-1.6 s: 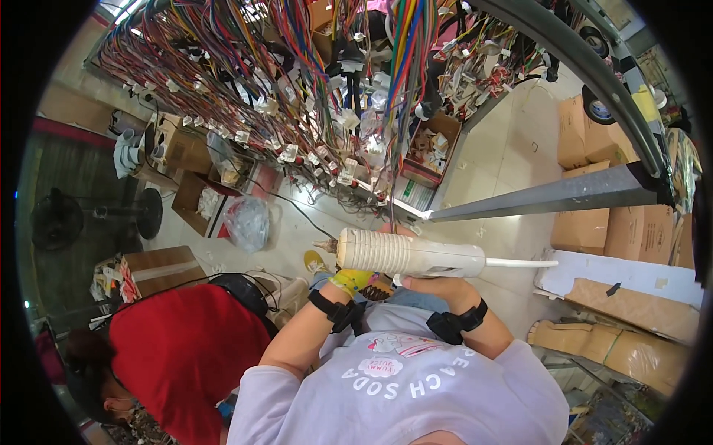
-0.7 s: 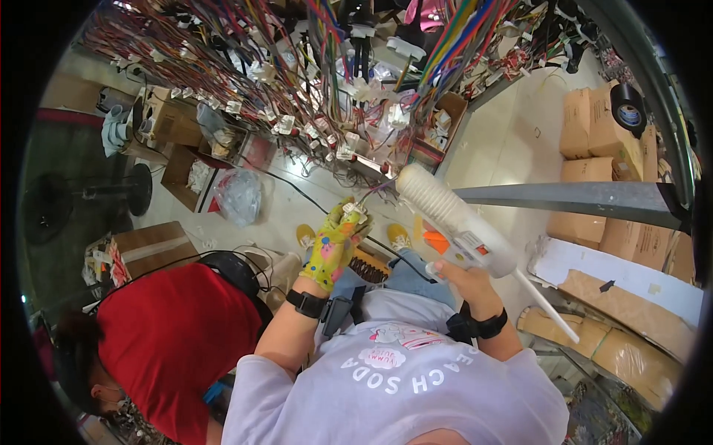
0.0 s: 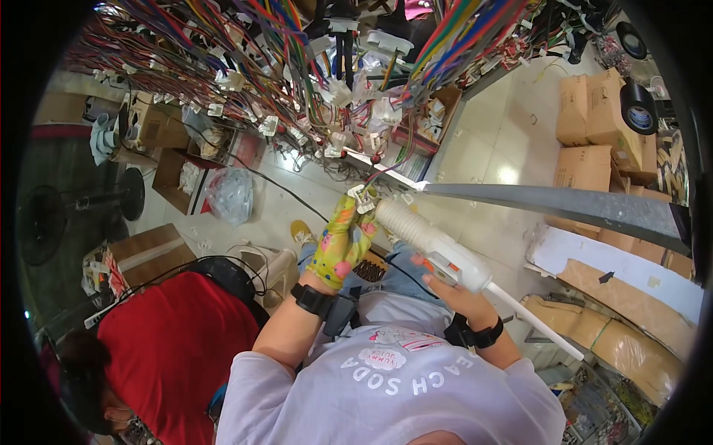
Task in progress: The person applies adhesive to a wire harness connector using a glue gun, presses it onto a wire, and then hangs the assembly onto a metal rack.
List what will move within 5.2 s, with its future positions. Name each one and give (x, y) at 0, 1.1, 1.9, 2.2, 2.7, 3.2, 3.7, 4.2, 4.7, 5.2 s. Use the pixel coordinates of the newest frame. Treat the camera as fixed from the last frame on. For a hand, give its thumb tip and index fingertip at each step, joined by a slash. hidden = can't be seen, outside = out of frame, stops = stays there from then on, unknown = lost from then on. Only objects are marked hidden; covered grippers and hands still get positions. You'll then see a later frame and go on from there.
white hot glue gun: (435, 247) (427, 239) stops
wire harness with white connectors: (362, 198) (355, 192) stops
left hand: (352, 200)/(362, 190) (357, 206)/(354, 186) (343, 197)/(347, 179) (342, 195)/(349, 179) (358, 205)/(355, 182) (349, 197)/(355, 182) (341, 193)/(353, 181) (342, 195)/(354, 181) (351, 201)/(352, 181) (343, 197)/(349, 177)
right hand: (427, 280)/(428, 244) (420, 270)/(417, 249) (421, 267)/(417, 252) (419, 269)/(417, 259) (419, 266)/(419, 262) (419, 268)/(418, 259) stops

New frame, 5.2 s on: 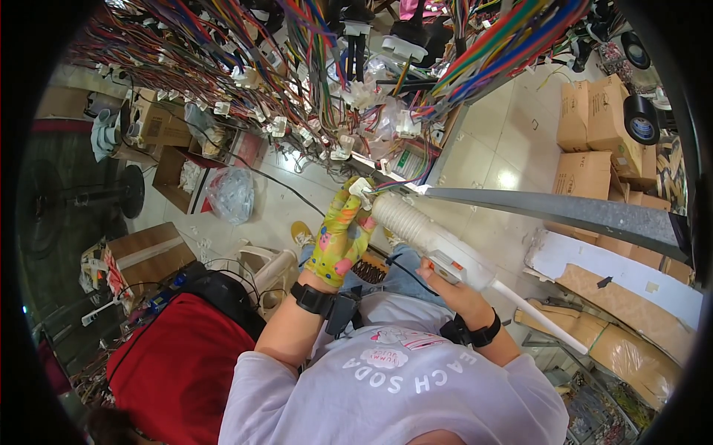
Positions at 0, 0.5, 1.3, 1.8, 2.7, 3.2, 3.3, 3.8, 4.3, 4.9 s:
white hot glue gun: (432, 239) (432, 240) (434, 242) (437, 245) (444, 253) (438, 252) stops
wire harness with white connectors: (361, 190) (359, 188) (356, 189) (358, 189) (384, 205) (378, 201) stops
left hand: (352, 199)/(358, 180) (357, 203)/(356, 180) (349, 200)/(351, 181) (351, 199)/(356, 182) (374, 194)/(387, 194) (369, 197)/(382, 191) (369, 195)/(383, 190) (363, 190)/(379, 189) stops
right hand: (423, 272)/(422, 259) (424, 273)/(421, 257) (425, 273)/(426, 266) (428, 278)/(428, 266) (434, 285)/(433, 265) (429, 283)/(429, 264) stops

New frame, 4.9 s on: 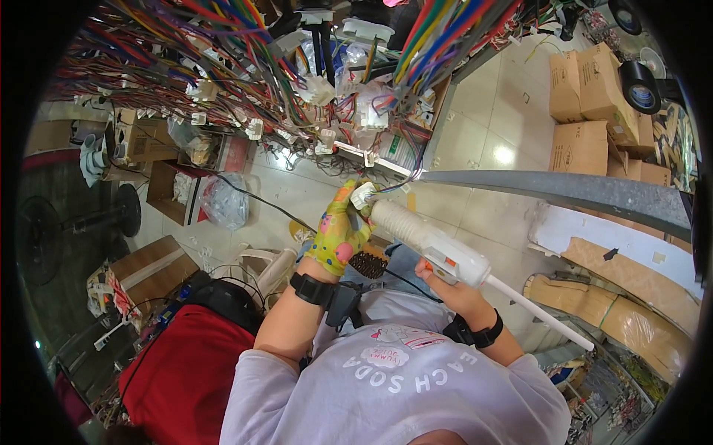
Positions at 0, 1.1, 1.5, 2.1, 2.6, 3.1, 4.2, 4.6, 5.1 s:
white hot glue gun: (431, 243) (424, 236) (421, 235) (422, 234) (423, 235) (424, 236) (421, 233) (419, 233) (425, 229)
wire harness with white connectors: (363, 196) (346, 194) (344, 195) (347, 196) (349, 198) (349, 196) (363, 188) stops
left hand: (347, 186)/(365, 183) (348, 204)/(342, 179) (349, 206)/(340, 183) (352, 207)/(343, 185) (354, 208)/(345, 187) (355, 207)/(347, 183) (349, 187)/(361, 179) stops
right hand: (424, 274)/(423, 266) (421, 273)/(415, 247) (418, 273)/(411, 246) (418, 270)/(412, 251) (419, 270)/(412, 252) (420, 271)/(413, 251) (412, 269)/(411, 245) (411, 268)/(410, 243) (415, 265)/(415, 240)

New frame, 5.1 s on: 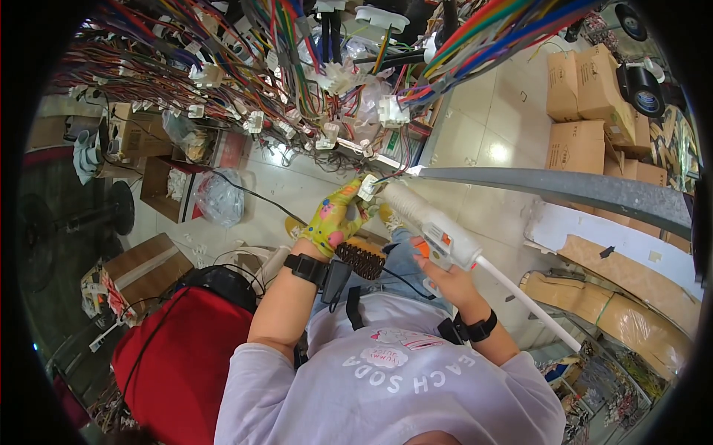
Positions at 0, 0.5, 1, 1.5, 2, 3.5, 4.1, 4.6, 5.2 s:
white hot glue gun: (432, 226) (426, 233) (426, 233) (428, 233) (433, 233) (322, 202) (148, 185) (158, 171) (147, 160)
left hand: (355, 184)/(368, 178) (354, 184)/(368, 180) (355, 185)/(365, 182) (356, 181)/(367, 179) (355, 182)/(369, 185) (213, 218)/(221, 208) (221, 226)/(235, 220) (200, 224)/(210, 220) (209, 213)/(218, 212)
right hand: (422, 262)/(422, 236) (419, 271)/(417, 245) (419, 270)/(417, 244) (421, 270)/(418, 243) (424, 270)/(423, 243) (337, 252)/(320, 217) (177, 249)/(158, 209) (171, 206)/(167, 180) (149, 192)/(153, 178)

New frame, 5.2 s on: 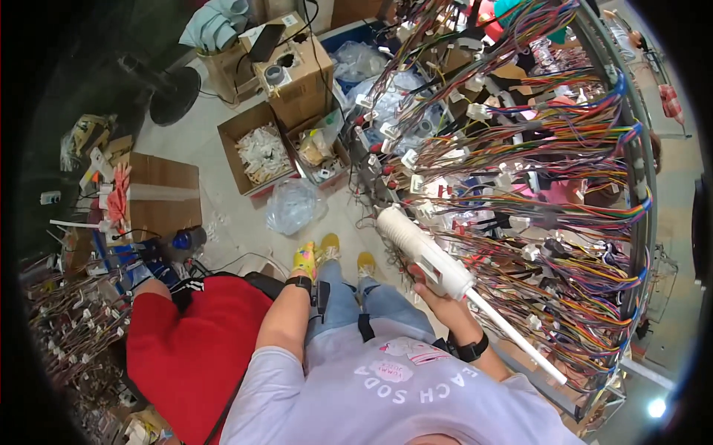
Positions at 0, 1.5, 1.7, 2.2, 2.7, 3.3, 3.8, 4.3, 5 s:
white hot glue gun: (426, 254) (394, 249) (392, 245) (390, 238) (402, 273) (449, 346) (465, 348) (454, 340) (452, 342)
wire harness with white connectors: hidden hidden hidden hidden hidden hidden (459, 296) (453, 302) (452, 311)
left hand: (312, 240)/(316, 242) (350, 313)/(350, 312) (351, 310)/(351, 309) (332, 299)/(332, 299) (327, 237)/(326, 235) (432, 303)/(437, 299) (458, 300)/(464, 292) (452, 306)/(455, 297) (450, 314)/(457, 304)
right hand: (418, 287)/(417, 271) (382, 273)/(388, 255) (381, 267)/(386, 252) (380, 261)/(386, 244) (393, 288)/(398, 278) (428, 347)/(441, 335) (446, 345)/(459, 338) (436, 343)/(447, 334) (434, 349)/(447, 339)

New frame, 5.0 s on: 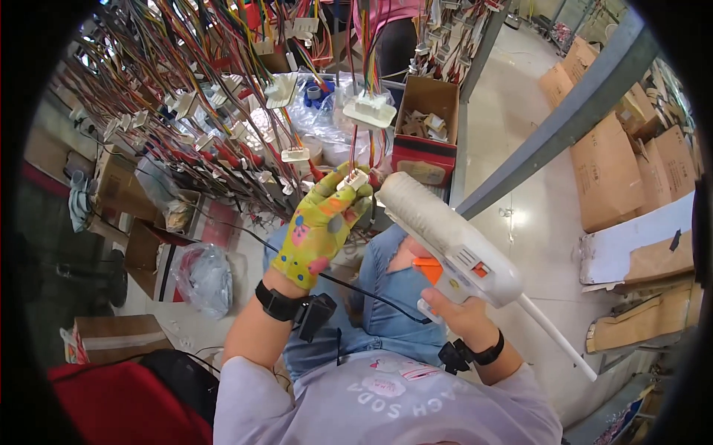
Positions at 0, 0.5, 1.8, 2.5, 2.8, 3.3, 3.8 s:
white hot glue gun: (450, 241) (425, 260) (413, 262) (411, 262) (413, 264) (412, 264) (408, 269)
wire harness with white connectors: (353, 181) (349, 178) (336, 187) (330, 187) stops
left hand: (345, 187)/(353, 162) (351, 188)/(354, 163) (334, 197)/(328, 176) (326, 197)/(318, 177) (330, 196)/(325, 177) stops
right hand: (423, 298)/(433, 246) (403, 305)/(406, 266) (395, 299)/(391, 279) (391, 296)/(389, 279) (393, 296)/(392, 282) (393, 298)/(390, 284) (386, 301)/(388, 284)

